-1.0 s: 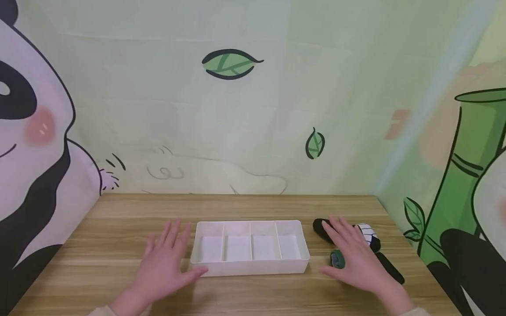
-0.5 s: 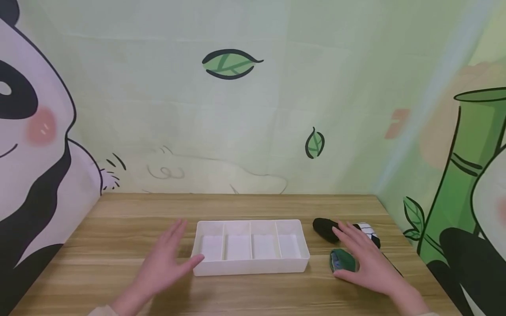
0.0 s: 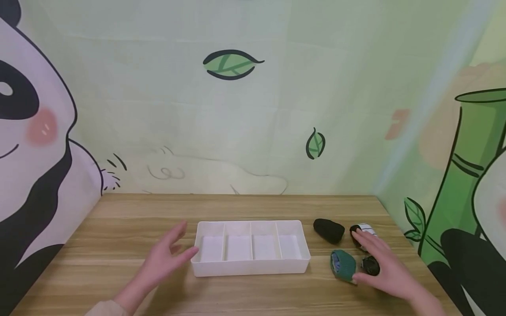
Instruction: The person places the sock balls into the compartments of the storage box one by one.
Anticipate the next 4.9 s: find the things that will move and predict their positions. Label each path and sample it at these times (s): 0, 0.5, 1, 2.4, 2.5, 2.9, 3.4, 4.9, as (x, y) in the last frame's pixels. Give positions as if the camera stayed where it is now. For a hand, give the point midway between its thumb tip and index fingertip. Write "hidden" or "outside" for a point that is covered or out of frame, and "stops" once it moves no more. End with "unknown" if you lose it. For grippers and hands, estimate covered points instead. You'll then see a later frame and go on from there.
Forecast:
black sock ball with grey patch: (370, 265) (370, 265) (370, 265) (380, 271) (380, 271) (380, 270) (380, 267) (332, 247)
right hand: (340, 246) (356, 250) (363, 254) (364, 262) (363, 262) (364, 261) (365, 258) (323, 240)

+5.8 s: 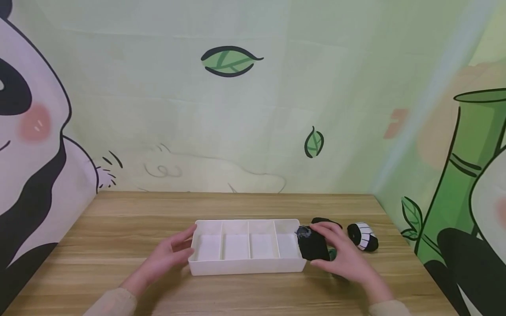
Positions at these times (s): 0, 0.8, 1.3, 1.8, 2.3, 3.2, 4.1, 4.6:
black sock ball with grey patch: (312, 244) (298, 237) (294, 236) (291, 238) (289, 240) stops
right hand: (303, 237) (289, 230) (285, 230) unknown

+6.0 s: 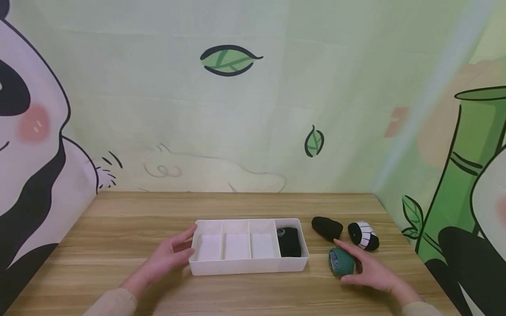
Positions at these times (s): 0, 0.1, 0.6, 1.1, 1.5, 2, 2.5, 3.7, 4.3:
teal sock ball: (342, 262) (342, 262) (341, 263) (340, 264) (337, 260) (336, 250) (328, 242) (291, 237) (278, 238)
right hand: (327, 251) (326, 251) (327, 251) (325, 252) (323, 249) (321, 240) (313, 234) (282, 230) (270, 231)

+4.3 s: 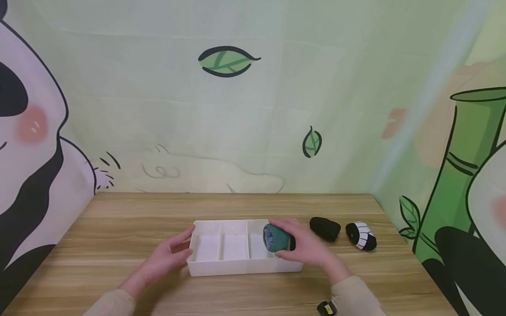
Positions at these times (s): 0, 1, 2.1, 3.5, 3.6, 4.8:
teal sock ball: (276, 238) (263, 234) (258, 245) stops
right hand: (268, 231) (256, 227) (257, 227) (314, 220) (319, 220) (342, 220)

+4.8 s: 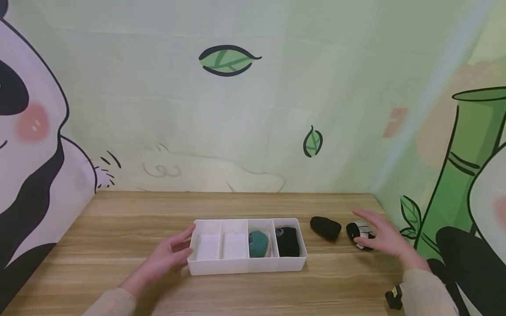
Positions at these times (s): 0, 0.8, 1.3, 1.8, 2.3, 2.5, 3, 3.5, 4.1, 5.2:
black and white striped sock ball: (360, 234) (361, 234) (359, 235) (358, 236) (357, 236) (358, 237) (361, 237) (359, 233) (347, 231) (309, 225)
right hand: (342, 220) (345, 227) (344, 227) (342, 230) (342, 230) (342, 230) (345, 230) (344, 227) (333, 225) (298, 220)

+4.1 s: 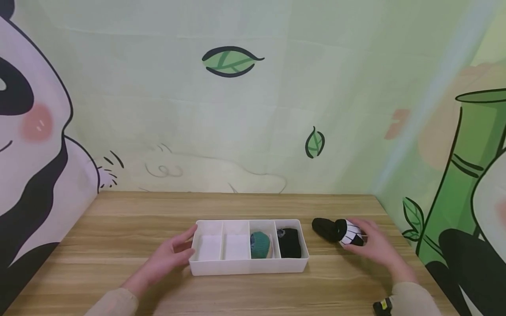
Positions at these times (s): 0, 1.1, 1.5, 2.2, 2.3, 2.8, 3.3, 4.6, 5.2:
black and white striped sock ball: (349, 233) (312, 226) (295, 227) (278, 230) (275, 231) (262, 231) (250, 233) (235, 236) (235, 241)
right hand: (335, 227) (300, 221) (286, 220) (269, 223) (266, 223) (254, 225) (245, 226) (231, 229) (229, 231)

